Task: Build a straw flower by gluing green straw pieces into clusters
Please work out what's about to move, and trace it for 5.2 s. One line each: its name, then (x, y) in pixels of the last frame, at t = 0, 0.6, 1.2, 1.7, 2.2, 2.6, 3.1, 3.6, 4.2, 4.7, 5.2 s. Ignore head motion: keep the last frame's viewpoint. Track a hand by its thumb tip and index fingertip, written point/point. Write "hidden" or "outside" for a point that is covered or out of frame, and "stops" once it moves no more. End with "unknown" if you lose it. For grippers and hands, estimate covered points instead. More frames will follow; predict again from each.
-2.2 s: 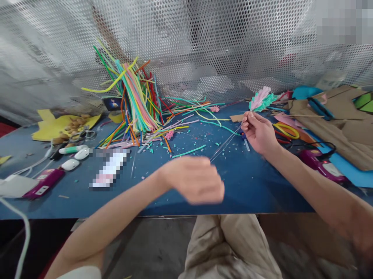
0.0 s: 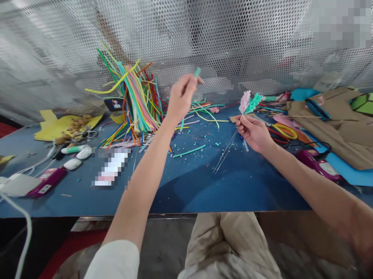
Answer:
pink and green pipe-cleaner flower bunch: (249, 103) (256, 95) (257, 85) (247, 73) (244, 68) (246, 59) (246, 60) (231, 63) (218, 89) (211, 121) (214, 123)
long green pipe cleaner: (187, 105) (227, 114) (231, 107) (225, 101) (219, 100) (219, 99) (209, 132) (214, 131) (217, 147) (203, 166) hidden
left hand: (195, 79)/(200, 86) (239, 114)/(235, 118) (250, 108)/(245, 113) (246, 97)/(239, 110) (243, 94)/(239, 102) (243, 91)/(242, 91) (245, 100)/(237, 103) (237, 92)/(238, 94) (230, 103)/(230, 112) (223, 130)/(224, 130) (219, 134)/(219, 134)
right hand: (240, 118)/(237, 119) (243, 117)/(238, 119) (241, 113)/(236, 124) (238, 106)/(238, 102) (245, 97)/(242, 103) (246, 89)/(241, 102) (241, 95)/(240, 106) (241, 90)/(243, 101) (234, 106)/(233, 105) (228, 128)/(227, 128) (229, 131)/(228, 131)

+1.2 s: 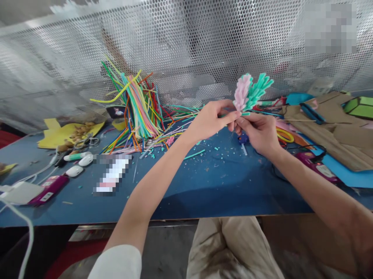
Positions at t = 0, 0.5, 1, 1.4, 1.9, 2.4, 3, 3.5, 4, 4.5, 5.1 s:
pink and green pipe-cleaner flower bunch: (251, 93) (241, 83) (239, 79) (239, 71) (240, 72) (227, 74) (216, 97) (210, 127) (213, 128) (212, 136) (215, 142)
long green pipe cleaner: (227, 114) (222, 109) (216, 108) (216, 107) (207, 137) (213, 137) (216, 152) (203, 170) hidden hidden hidden
left hand: (246, 114)/(242, 119) (241, 105)/(236, 116) (238, 102)/(236, 109) (238, 99)/(237, 99) (240, 107)/(234, 110) (233, 100)/(234, 101) (227, 109)/(228, 118) (222, 135)/(222, 135) (217, 139)/(218, 139) (218, 146)/(215, 144) (220, 149)/(217, 147)
right hand: (238, 119)/(234, 129) (235, 113)/(235, 108) (240, 104)/(238, 109) (241, 97)/(237, 108) (237, 103)/(236, 113) (236, 98)/(239, 108) (231, 112)/(230, 112) (226, 133)/(225, 133) (227, 136)/(227, 136) (225, 141)/(225, 142) (225, 145)/(224, 145)

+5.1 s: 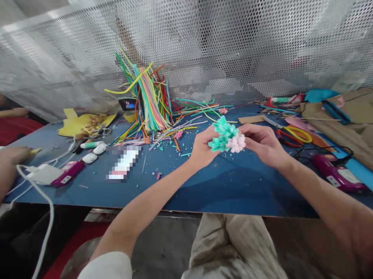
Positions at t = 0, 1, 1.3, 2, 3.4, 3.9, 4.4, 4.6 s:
pink and green pipe-cleaner flower bunch: (227, 136) (213, 141) (213, 141) (217, 141) (218, 142) (218, 142) (219, 142) (219, 138)
left hand: (231, 144)/(228, 142) (232, 143)/(227, 153) (233, 143)/(229, 148) (232, 144)/(231, 143) unknown
right hand: (238, 140)/(236, 140) (232, 144)/(231, 143) (233, 144)/(231, 142) (238, 142)/(235, 142) (235, 139)/(238, 146) (235, 141)/(240, 148) (236, 142)/(237, 147) (235, 140)/(235, 141)

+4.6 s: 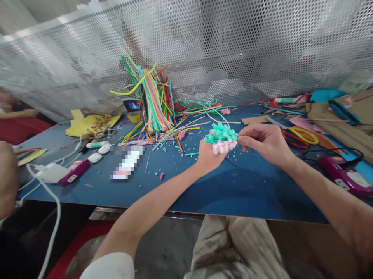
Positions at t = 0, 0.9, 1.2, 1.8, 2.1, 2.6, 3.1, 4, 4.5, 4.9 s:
pink and green pipe-cleaner flower bunch: (221, 139) (224, 142) (219, 141) (217, 139) (216, 137) (216, 139) (220, 147) (227, 149) (222, 148) (222, 148)
long green pipe cleaner: hidden hidden hidden hidden hidden hidden hidden (230, 134) (226, 133) (220, 118)
right hand: (238, 141)/(239, 142) (239, 141)/(240, 146) (237, 141)/(238, 138) (243, 146)/(235, 141) (240, 147)/(232, 140) (239, 147)/(230, 139) (238, 147)/(235, 144) (242, 145)/(240, 144) (241, 146)/(235, 142) (241, 144)/(236, 143)

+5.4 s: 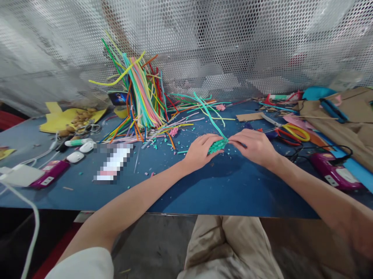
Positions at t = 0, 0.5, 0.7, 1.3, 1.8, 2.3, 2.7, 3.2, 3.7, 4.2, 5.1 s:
long green pipe cleaner: (211, 119) (211, 110) (211, 112) (216, 125) (219, 117) (247, 112) (255, 114) (239, 151) (247, 102) (224, 104) (224, 107)
left hand: (224, 153)/(223, 140) (223, 151)/(222, 138) (224, 152)/(220, 133) (226, 149)/(222, 142) (225, 148)/(223, 145) (222, 148)/(224, 145) (219, 146)/(221, 146) (219, 148)/(222, 147) (220, 147)/(219, 139) (222, 146)/(220, 147) (219, 154)/(224, 142)

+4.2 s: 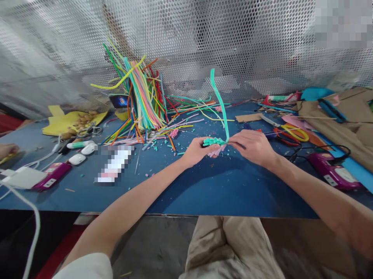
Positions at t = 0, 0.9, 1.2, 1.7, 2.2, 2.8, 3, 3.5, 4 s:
long green pipe cleaner: (223, 105) (223, 108) (227, 108) (235, 143) (230, 105) (238, 105) (223, 110) (233, 109) (230, 109)
left hand: (221, 147)/(219, 148) (218, 155)/(223, 143) (217, 153)/(222, 143) (220, 147)/(218, 144) (224, 160)/(219, 130) (221, 155)/(220, 141) (222, 152)/(219, 143) (222, 149)/(219, 140) (223, 158)/(227, 140)

